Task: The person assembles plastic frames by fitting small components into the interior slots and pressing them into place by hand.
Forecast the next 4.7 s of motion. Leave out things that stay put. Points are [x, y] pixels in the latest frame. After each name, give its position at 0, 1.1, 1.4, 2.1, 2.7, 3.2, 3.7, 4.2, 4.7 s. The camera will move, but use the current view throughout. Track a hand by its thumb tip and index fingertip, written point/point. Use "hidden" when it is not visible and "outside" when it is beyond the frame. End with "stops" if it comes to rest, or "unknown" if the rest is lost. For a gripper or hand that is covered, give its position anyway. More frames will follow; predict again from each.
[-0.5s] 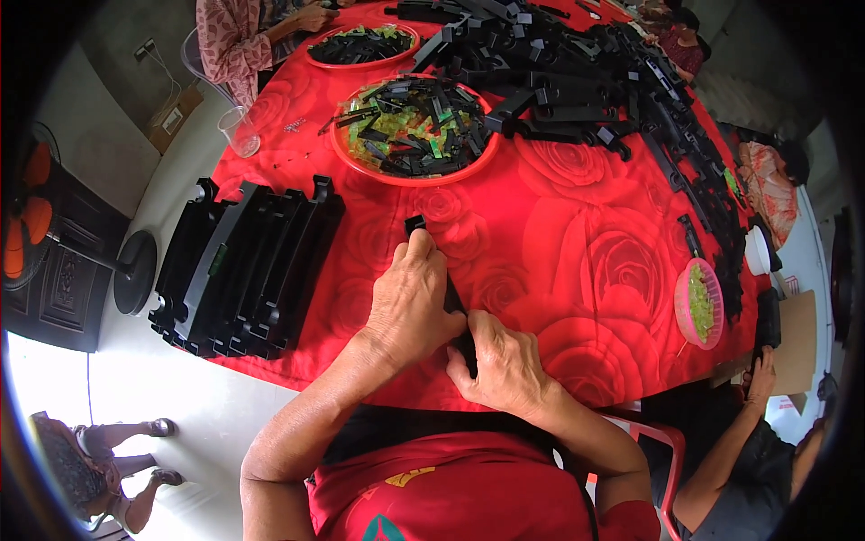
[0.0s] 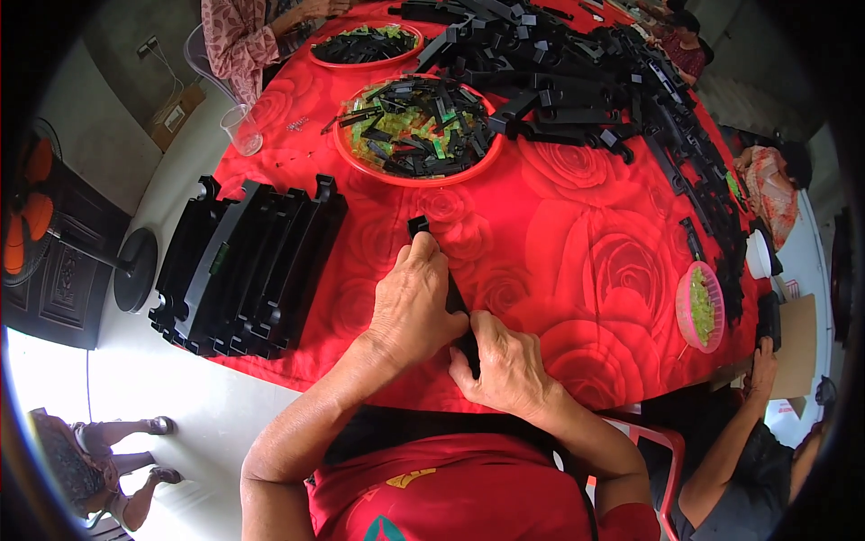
long black plastic frame: [450, 293] [449, 295] [448, 294] [456, 285] [488, 343] [498, 355] [490, 363] [492, 354] [475, 351]
left hand: [455, 314]/[435, 278] [457, 319]/[439, 274] [454, 319]/[436, 277] [461, 297]/[457, 275] [484, 355]/[487, 341] [488, 368]/[485, 362] [483, 370]/[478, 367] [483, 368]/[474, 354] [456, 368]/[456, 355]
right hand: [455, 349]/[474, 330] [460, 351]/[475, 330] [460, 350]/[472, 325] [459, 361]/[479, 315] [520, 292]/[512, 263] [536, 305]/[528, 295] [534, 314]/[528, 302] [555, 298]/[546, 285] [539, 294]/[532, 284]

